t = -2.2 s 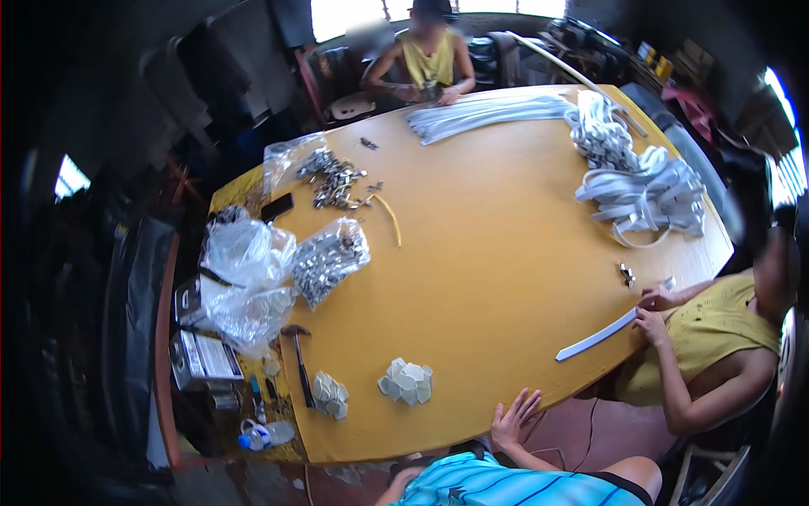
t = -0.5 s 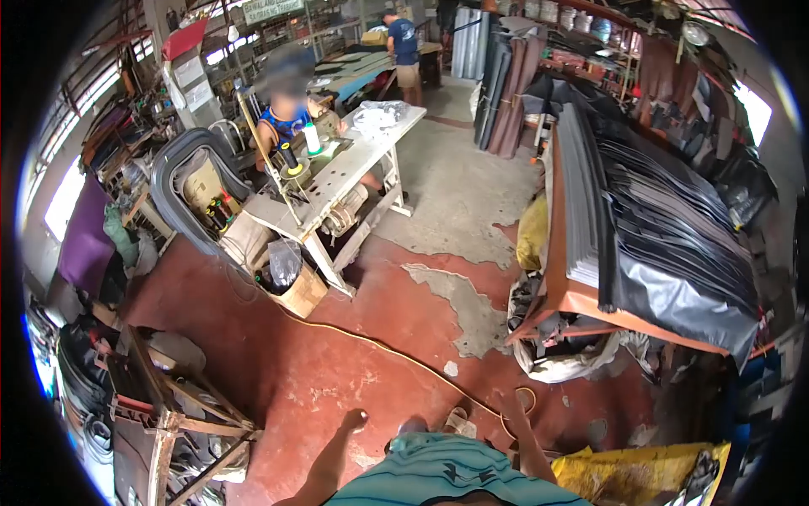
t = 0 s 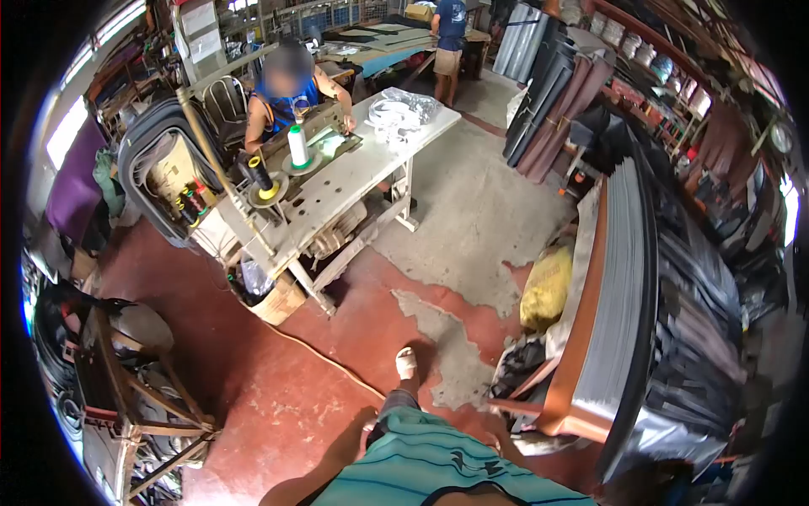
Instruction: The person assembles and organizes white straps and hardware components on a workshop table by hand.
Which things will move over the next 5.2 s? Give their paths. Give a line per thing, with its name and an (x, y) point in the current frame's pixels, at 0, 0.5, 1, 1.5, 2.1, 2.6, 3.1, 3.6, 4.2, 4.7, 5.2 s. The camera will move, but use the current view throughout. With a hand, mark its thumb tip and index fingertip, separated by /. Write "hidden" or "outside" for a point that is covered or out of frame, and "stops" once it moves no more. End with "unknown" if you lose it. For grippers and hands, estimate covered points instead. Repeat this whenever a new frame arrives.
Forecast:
bundle of short white straps with buckles: (389, 132) (389, 132) (389, 132) (389, 132) (381, 153) (389, 174) (418, 249) (422, 400) outside outside hidden
left hand: (378, 418)/(378, 417) (398, 239)/(397, 242) (406, 189)/(403, 189) (397, 149)/(388, 145) (384, 168)/(376, 173) (396, 176)/(389, 182) (411, 255)/(400, 264) (425, 419)/(413, 414) outside outside unknown
right hand: (477, 406)/(476, 402) (493, 321)/(492, 328) (496, 211)/(497, 216) (468, 186)/(469, 190) (392, 151)/(373, 149) (396, 167)/(384, 170) (422, 240)/(416, 250) (424, 394)/(425, 405) outside outside unknown

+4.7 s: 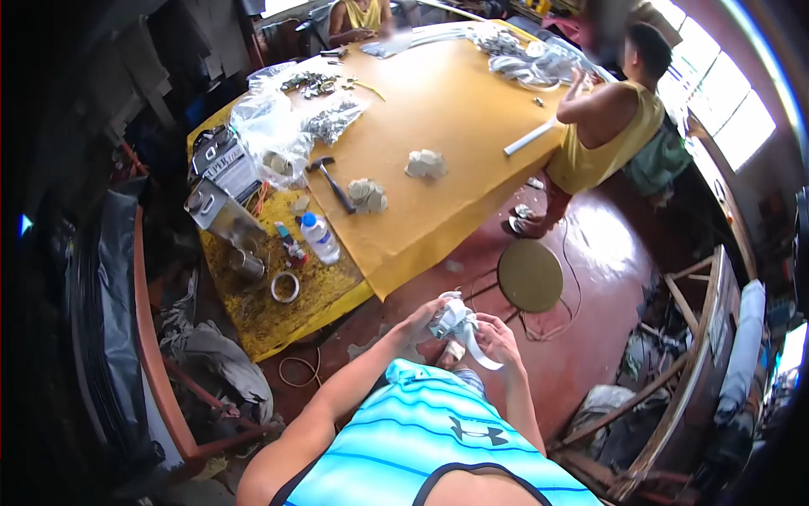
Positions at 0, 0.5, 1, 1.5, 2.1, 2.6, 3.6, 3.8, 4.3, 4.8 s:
bundle of short white straps with buckles: (455, 323) (402, 185) (381, 145) (389, 149) stops
left hand: (446, 299)/(460, 299) (380, 177)/(393, 171) (368, 133)/(370, 135) (469, 255)/(465, 259) (490, 246)/(487, 245) (450, 237)/(448, 236) (449, 268)/(448, 269) (453, 274)/(452, 274) (475, 250)/(469, 250) (347, 252)/(334, 258)
right hand: (482, 323)/(477, 316) (487, 188)/(471, 193) (494, 192)/(492, 196) (496, 157)/(502, 156) (500, 163)/(507, 162) (498, 161)/(504, 159) (497, 157)/(504, 158) (496, 157)/(503, 159) (496, 157)/(503, 160) (493, 145)/(489, 143)

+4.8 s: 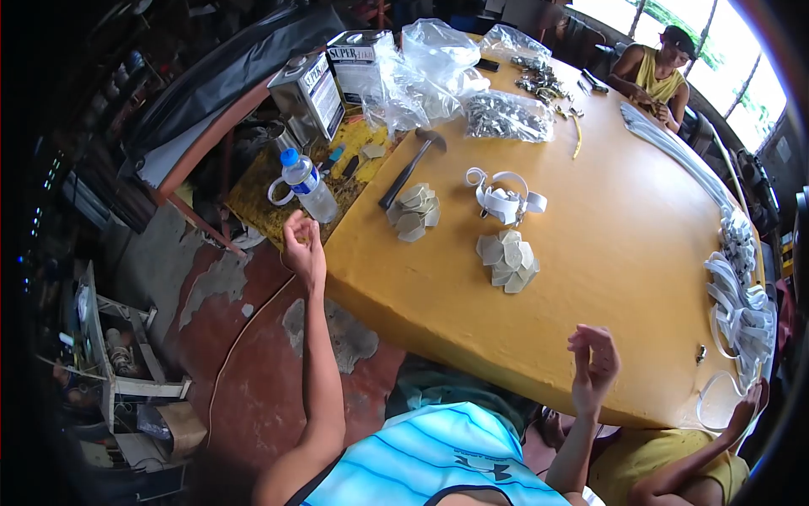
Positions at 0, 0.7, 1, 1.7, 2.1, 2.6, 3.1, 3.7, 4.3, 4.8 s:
water bottle with blue cap: (308, 186) (287, 171) (298, 176) stops
smaller pile of beige patches: (413, 211) (413, 211) (413, 211) (413, 211) (418, 209) (416, 207) (431, 223) (456, 253) (556, 228) (559, 230)
larger pile of beige patches: (507, 259) (507, 259) (507, 259) (507, 259) (507, 259) (512, 258) (566, 274) (590, 281) (605, 264) (606, 248)
left hand: (316, 222)/(304, 212) (296, 164)/(264, 157) (306, 171)/(277, 160) (298, 205)/(280, 198) (429, 221)/(426, 209) (437, 218)/(429, 185) (458, 233)/(447, 199) (486, 266)/(480, 232) (574, 244)/(579, 218) (582, 247)/(582, 218)
right hand: (580, 338)/(580, 328) (570, 476)/(558, 474) (541, 469)/(532, 466) (637, 333)/(623, 342) (525, 284)/(530, 266) (488, 271)/(497, 245) (555, 283)/(563, 259) (579, 289)/(591, 270) (593, 267)/(603, 251) (590, 256)/(607, 229)

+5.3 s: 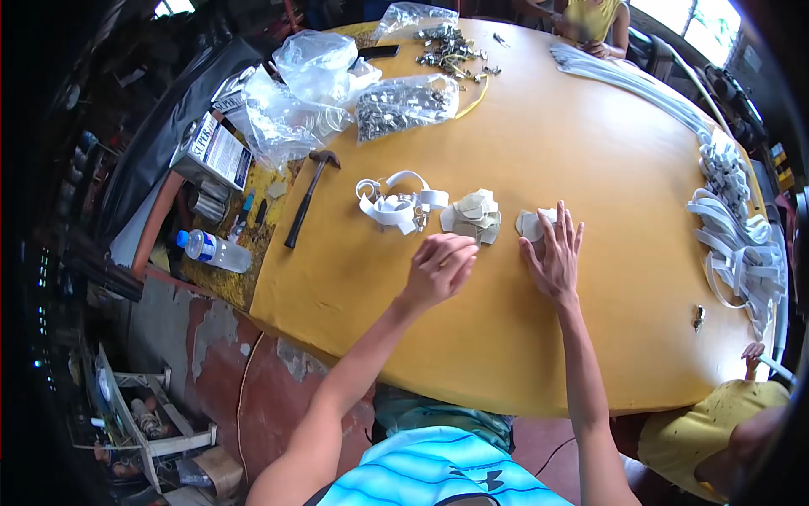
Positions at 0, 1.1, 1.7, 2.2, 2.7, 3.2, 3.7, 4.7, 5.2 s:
clear bag of metal buckles: (404, 106) (397, 107) (378, 63) (399, 66) stops
crumpled clear bag of pale pieces: (288, 126) (288, 126) (288, 126) (299, 129) (297, 123) (472, 85) (586, 172) (589, 112) (306, 7)
left hand: (471, 257)/(473, 249) (435, 102)/(421, 93) (350, 41)/(354, 52) (300, 109)/(301, 66) (278, 103)/(279, 89) (457, 35)/(470, 19) (611, 164)/(621, 141) (569, 117)/(570, 111) (302, 8)/outside

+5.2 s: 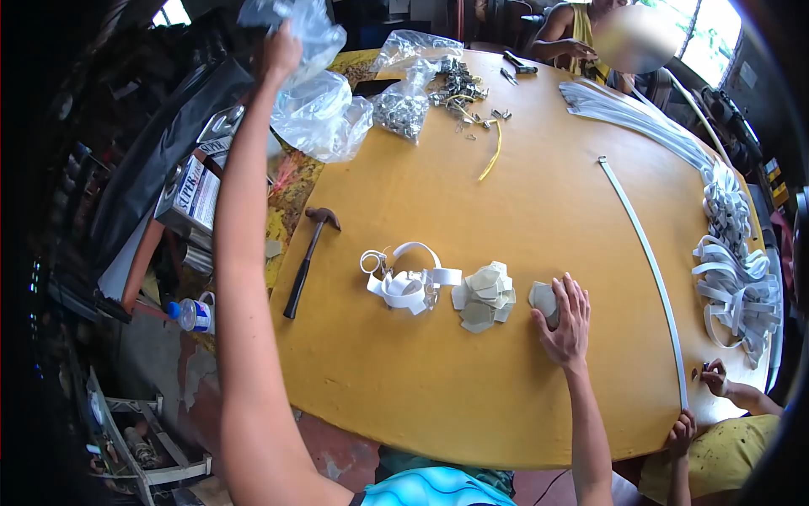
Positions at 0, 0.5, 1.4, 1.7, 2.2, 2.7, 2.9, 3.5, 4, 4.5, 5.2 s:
bundle of short white straps with buckles: (408, 282) (408, 282) (444, 362) (438, 378) (438, 378) (438, 378) (438, 378) (438, 378) (472, 384) (461, 388) (466, 381)
crumpled clear bag of pale pieces: (301, 35) (302, 106) (300, 119) stops
knife with teal and black handle: (236, 270) (236, 270) (236, 270) (236, 270) (236, 270) (236, 270) (236, 270) (226, 254) (216, 235) (296, 309) (314, 288)
left hand: (297, 40)/(290, 23) (300, 134)/(279, 105) (445, 379)/(444, 348) (401, 376)/(403, 327) (269, 292)/(268, 291) (264, 327)/(262, 326) (262, 253)/(259, 250) (253, 248)/(255, 247) (224, 246)/(228, 232) (308, 334)/(302, 319) (328, 317)/(323, 314)

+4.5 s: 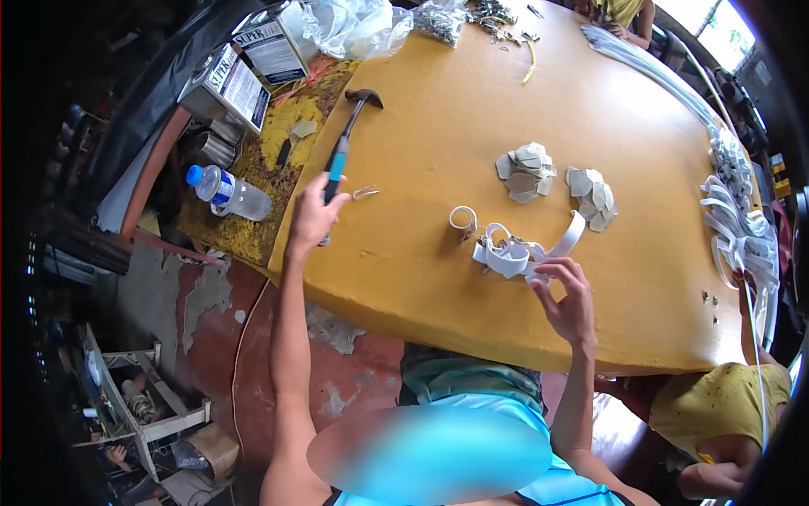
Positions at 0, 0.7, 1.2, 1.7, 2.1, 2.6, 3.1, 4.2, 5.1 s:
bundle of short white straps with buckles: (513, 250) (513, 253) (553, 239) (566, 270) (553, 264) (532, 242) (587, 263) (566, 246) (535, 256)
knife with teal and black handle: (335, 175) (371, 137) (539, 225) (521, 240) (513, 227) (538, 156) (551, 217) (525, 213) (536, 257)
left hand: (348, 198)/(342, 184) (383, 162)/(375, 162) (540, 254)/(539, 242) (530, 275)/(530, 252) (525, 253)/(520, 249) (557, 190)/(544, 183) (568, 243)/(553, 232) (540, 244)/(532, 227) (543, 274)/(541, 249)
right hand: (534, 282)/(541, 271) (556, 291)/(573, 272) (599, 224)/(602, 211) (623, 270)/(668, 256) (584, 279)/(594, 270) (539, 258)/(542, 246) (594, 254)/(588, 236) (647, 253)/(628, 232) (569, 272)/(569, 257)

